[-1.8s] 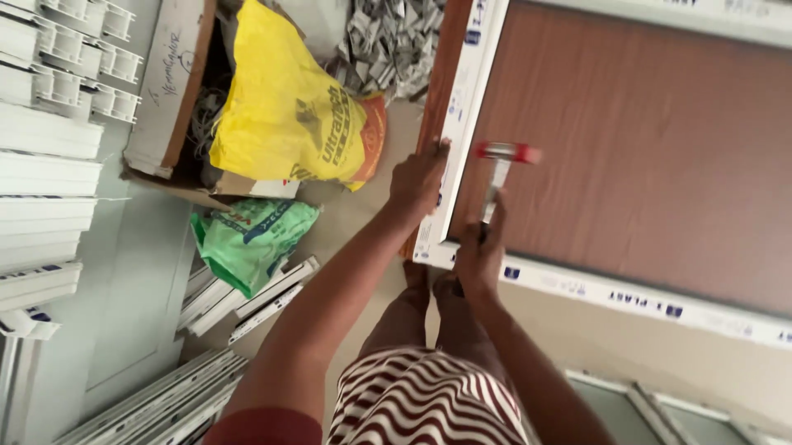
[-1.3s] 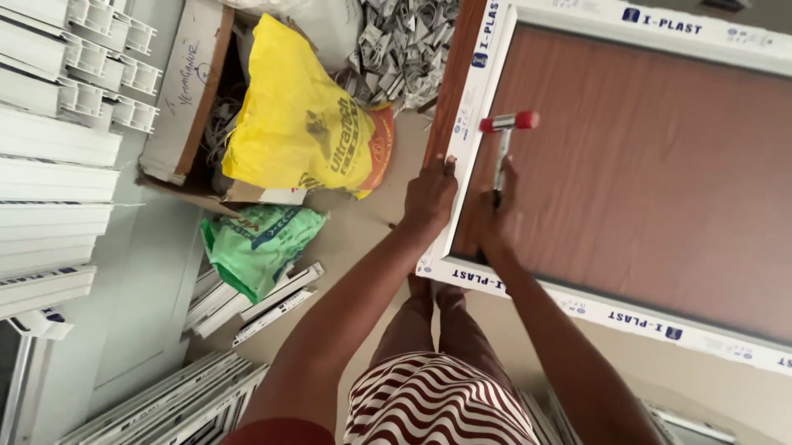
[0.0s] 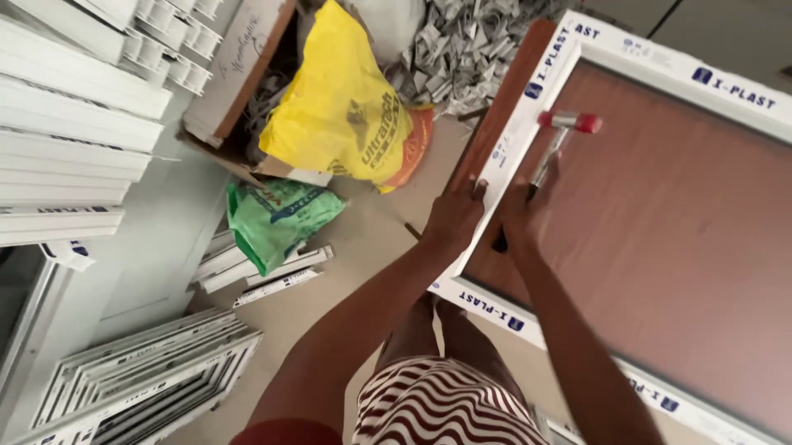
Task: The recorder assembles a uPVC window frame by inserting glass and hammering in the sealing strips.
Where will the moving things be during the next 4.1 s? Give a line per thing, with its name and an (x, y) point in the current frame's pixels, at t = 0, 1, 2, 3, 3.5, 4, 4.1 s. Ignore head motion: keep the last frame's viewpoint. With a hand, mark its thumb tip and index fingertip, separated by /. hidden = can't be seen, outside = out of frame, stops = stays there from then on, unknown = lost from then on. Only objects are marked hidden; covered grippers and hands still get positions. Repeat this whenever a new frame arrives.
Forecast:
red-tipped mallet with black handle: (540, 176) (583, 148) (639, 221) stops
long white sealing strip: hidden hidden hidden outside (706, 397) (674, 386) (666, 386)
left hand: (471, 208)/(479, 184) (464, 214)/(477, 186) (468, 212)/(477, 196) (463, 222)/(477, 188) (435, 257)/(422, 242) (508, 303)/(444, 285) (511, 300)/(439, 288)
right hand: (525, 182)/(556, 156) (567, 161)/(586, 146) (699, 194)/(718, 184) outside outside outside/(776, 420) outside/(767, 419)

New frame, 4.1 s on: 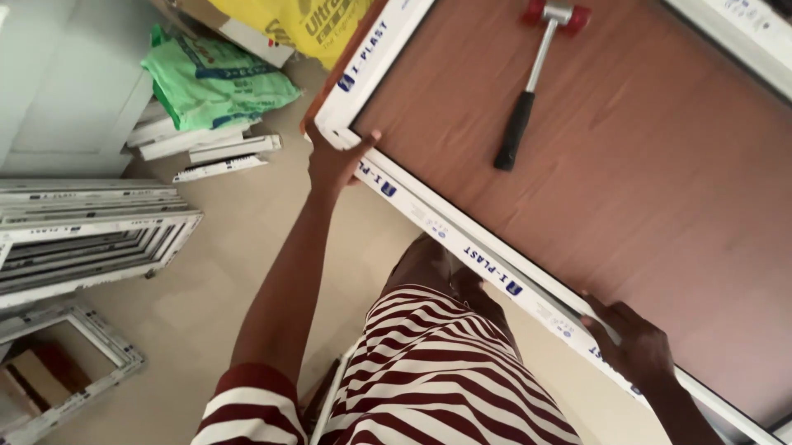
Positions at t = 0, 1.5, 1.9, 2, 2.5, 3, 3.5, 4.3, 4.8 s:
red-tipped mallet with black handle: (530, 87) (530, 87) (530, 87) (530, 87) (530, 87) (528, 80) (675, 311) outside outside
long white sealing strip: (517, 262) (544, 283) (553, 259) (552, 264) (539, 265) (539, 265) (539, 265) (532, 264) (521, 270)
right hand: (586, 321)/(587, 293) (680, 384)/(716, 395) (685, 366)/(704, 385) (680, 366)/(702, 380) (765, 371)/(781, 369) (732, 343)/(764, 347) (681, 333)/(690, 322) outside outside

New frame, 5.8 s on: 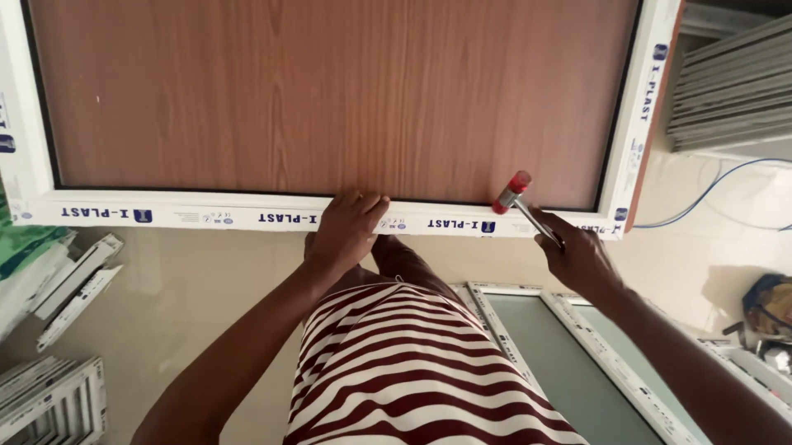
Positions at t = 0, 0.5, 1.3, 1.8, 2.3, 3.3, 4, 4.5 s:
red-tipped mallet with black handle: (546, 232) (603, 209) (504, 224) (464, 211) (393, 220) (358, 235) (280, 191) (168, 229)
left hand: (370, 227)/(386, 201) (370, 229)/(383, 201) (369, 225)/(382, 202) (365, 235)/(365, 204) (265, 238)/(241, 207) (260, 239)/(238, 209) (167, 228)/(63, 240) (155, 228)/(51, 235)
right hand: (545, 237)/(539, 208) (587, 223)/(586, 193) (498, 231)/(491, 199) (456, 219)/(450, 182) (390, 226)/(374, 194) (353, 234)/(338, 202) (268, 203)/(250, 163) (163, 232)/(117, 204)

